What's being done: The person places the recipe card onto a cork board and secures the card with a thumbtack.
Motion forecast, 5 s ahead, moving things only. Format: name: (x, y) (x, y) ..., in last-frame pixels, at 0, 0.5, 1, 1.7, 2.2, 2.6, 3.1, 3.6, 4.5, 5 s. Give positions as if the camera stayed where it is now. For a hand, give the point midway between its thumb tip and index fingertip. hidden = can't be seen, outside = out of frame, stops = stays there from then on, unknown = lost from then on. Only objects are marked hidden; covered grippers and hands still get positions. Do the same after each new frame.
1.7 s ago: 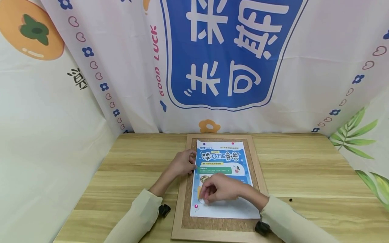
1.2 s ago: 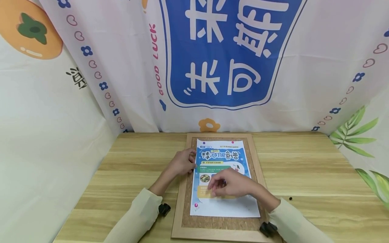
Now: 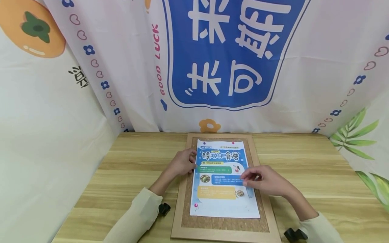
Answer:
black thumbtack: (290, 200) (290, 200) (290, 200) (290, 200) (290, 200) (290, 200) (290, 200) (290, 201) (286, 197) (282, 195)
right hand: (237, 181) (250, 181) (259, 184) (264, 187) (271, 189) (276, 192) (282, 198) (286, 201) (279, 197) (274, 195)

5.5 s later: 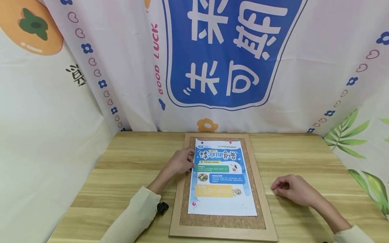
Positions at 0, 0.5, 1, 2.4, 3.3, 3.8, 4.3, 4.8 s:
black thumbtack: (273, 190) (267, 185) (261, 183) (249, 193) (245, 199) (246, 201) (245, 205) (244, 206)
right hand: (267, 191) (261, 185) (255, 183) (244, 193) (241, 200) (240, 202) (240, 205) (238, 205)

